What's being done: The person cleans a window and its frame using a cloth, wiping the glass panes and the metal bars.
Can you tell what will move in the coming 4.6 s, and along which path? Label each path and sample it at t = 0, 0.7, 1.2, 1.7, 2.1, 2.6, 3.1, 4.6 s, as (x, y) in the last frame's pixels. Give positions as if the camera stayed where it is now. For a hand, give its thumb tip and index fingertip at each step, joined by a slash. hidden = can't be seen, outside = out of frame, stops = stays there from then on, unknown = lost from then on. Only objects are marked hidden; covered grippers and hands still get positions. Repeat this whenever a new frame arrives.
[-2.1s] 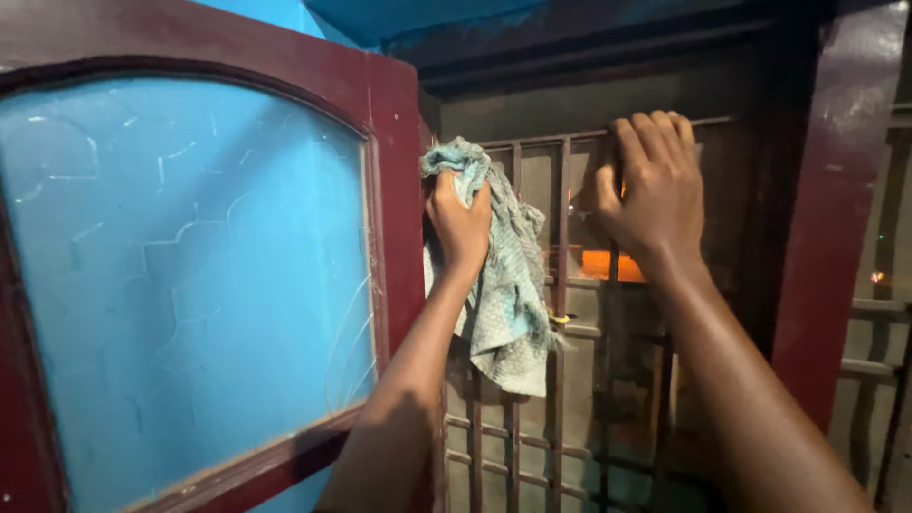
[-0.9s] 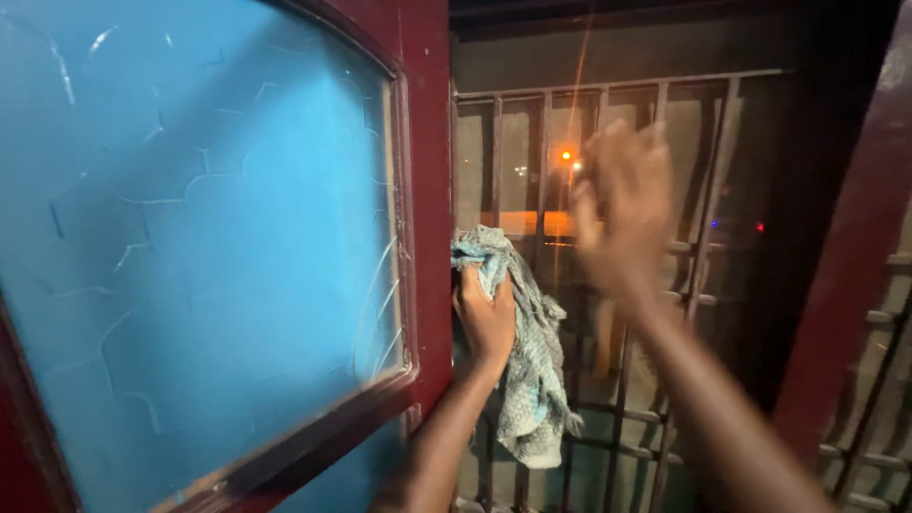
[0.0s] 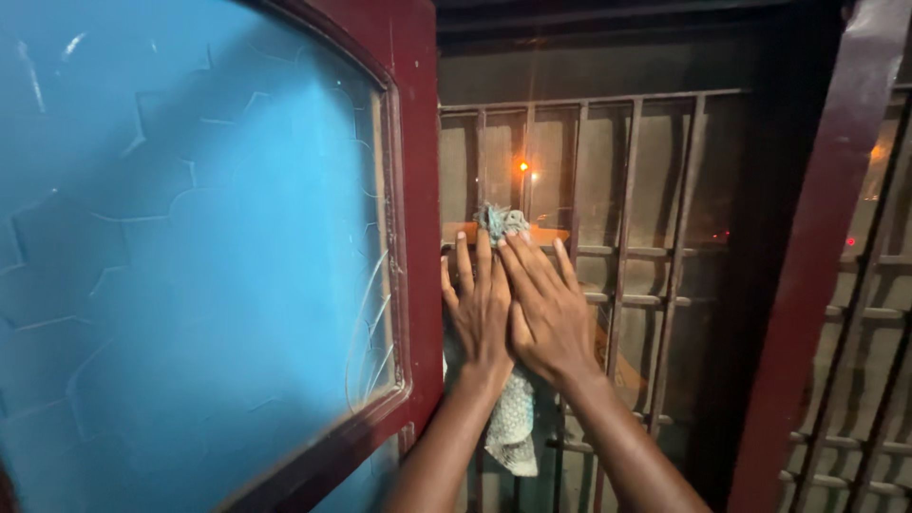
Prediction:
pale blue-grey cloth: (509, 342) (511, 360) (514, 381) (534, 359) (526, 363) (522, 338) (530, 317) (530, 352)
left hand: (510, 280)/(497, 245) (505, 296)/(498, 271) (518, 304)/(520, 287) (552, 288)/(546, 257) (545, 297)/(546, 276) (548, 294)/(545, 276) (549, 295)/(548, 276) (556, 289)/(545, 262)
right hand: (519, 297)/(508, 242) (510, 288)/(504, 242) (539, 305)/(534, 277) (563, 285)/(560, 240) (556, 298)/(561, 272) (663, 445)/(586, 429) (655, 392)/(596, 389) (542, 280)/(547, 267)

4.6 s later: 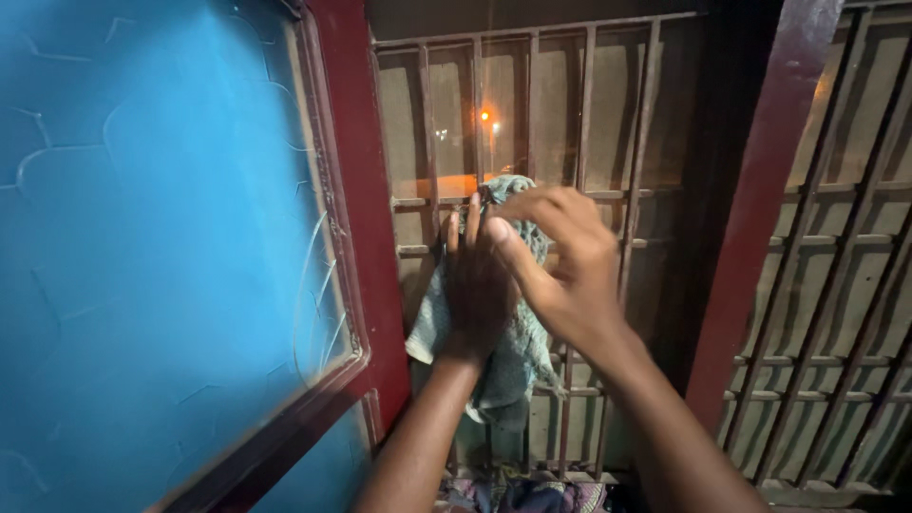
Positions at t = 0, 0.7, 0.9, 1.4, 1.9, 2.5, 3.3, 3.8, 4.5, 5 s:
pale blue-grey cloth: (493, 306) (484, 316) (484, 317) (492, 324) (504, 307) (506, 308) (508, 323) (556, 324) (549, 312) (554, 327)
left hand: (517, 239)/(505, 211) (505, 247)/(501, 217) (506, 249)/(502, 225) (510, 254)/(517, 234) (548, 230)/(550, 211) (547, 237)/(549, 216) (547, 262)/(553, 238) (601, 237)/(604, 202) (597, 251)/(602, 223) (611, 266)/(619, 245)
right hand: (499, 230)/(504, 215) (507, 228)/(504, 188) (509, 234)/(504, 195) (543, 260)/(529, 218) (561, 229)/(557, 181) (562, 235)/(556, 190) (573, 259)/(565, 224) (622, 234)/(618, 174) (626, 244)/(621, 199) (634, 265)/(644, 219)

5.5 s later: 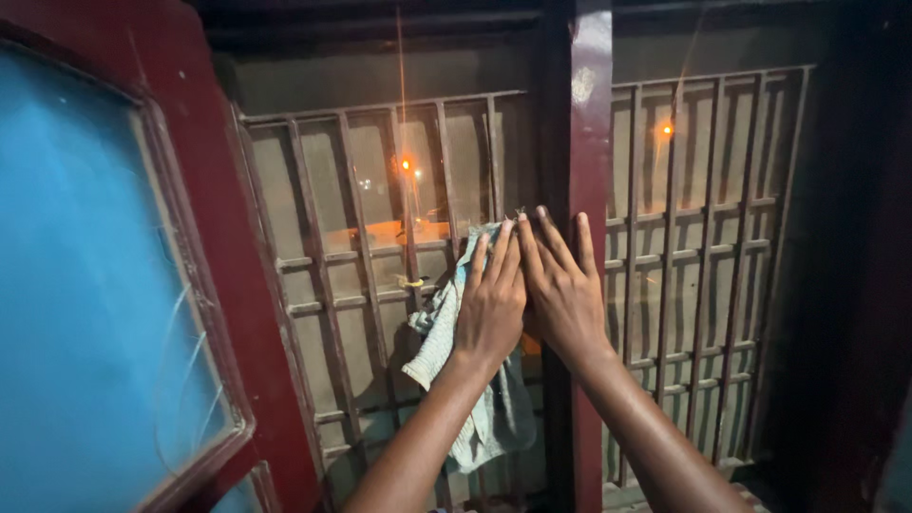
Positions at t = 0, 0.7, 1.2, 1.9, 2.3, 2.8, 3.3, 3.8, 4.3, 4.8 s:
pale blue-grey cloth: (470, 345) (466, 356) (463, 369) (464, 315) (453, 313) (456, 319) (456, 345) (460, 375) (465, 394) (464, 404)
left hand: (513, 281)/(514, 248) (512, 298)/(519, 273) (511, 316)/(519, 289) (492, 228)/(492, 190) (483, 264)/(493, 221) (482, 287)/(494, 247) (491, 314)/(494, 277) (500, 345)/(499, 311) (500, 359)/(499, 328) (505, 358)/(503, 349)
right hand: (536, 281)/(524, 224) (540, 301)/(529, 262) (538, 313)/(530, 278) (504, 204)/(498, 154) (504, 209)/(501, 169) (503, 227)/(506, 206) (499, 263)/(503, 245) (503, 301)/(507, 287) (512, 325)/(511, 304) (520, 354)/(514, 328)

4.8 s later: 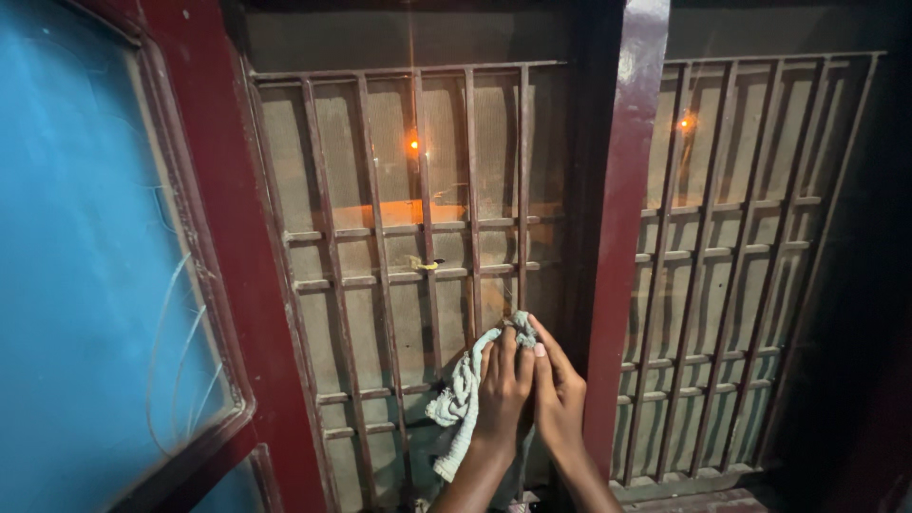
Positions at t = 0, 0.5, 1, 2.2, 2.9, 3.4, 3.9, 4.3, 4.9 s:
pale blue-grey cloth: (476, 396) (478, 407) (476, 412) (468, 416) (448, 368) (446, 358) (444, 374) (440, 399) (441, 436)
left hand: (521, 350)/(520, 341) (528, 364)/(522, 359) (530, 367)/(527, 367) (519, 391)/(522, 362) (478, 312)/(470, 292) (477, 302)/(472, 279) (477, 334)/(471, 309) (478, 360)/(474, 336) (481, 409)/(477, 384)
right hand: (539, 348)/(534, 320) (542, 359)/(535, 344) (541, 361)/(535, 346) (534, 367)/(531, 347) (484, 295)/(482, 259) (483, 293)/(486, 260) (495, 322)/(484, 289) (497, 348)/(486, 321) (497, 394)/(489, 370)

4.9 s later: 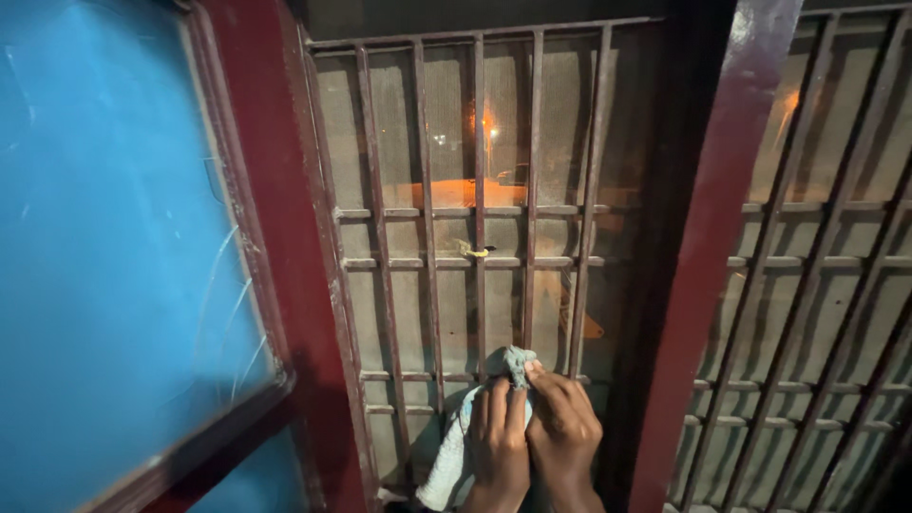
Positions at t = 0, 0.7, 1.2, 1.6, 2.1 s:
pale blue-grey cloth: (476, 435) (484, 409) (487, 343) (490, 358) (488, 406)
left hand: (522, 411)/(519, 385) (523, 333)/(528, 315) (530, 283)/(534, 245) (529, 307)/(532, 272) (527, 379)/(528, 342)
right hand: (540, 399)/(533, 372) (552, 340)/(546, 306) (545, 253)/(552, 219) (543, 269)/(549, 247) (540, 338)/(548, 320)

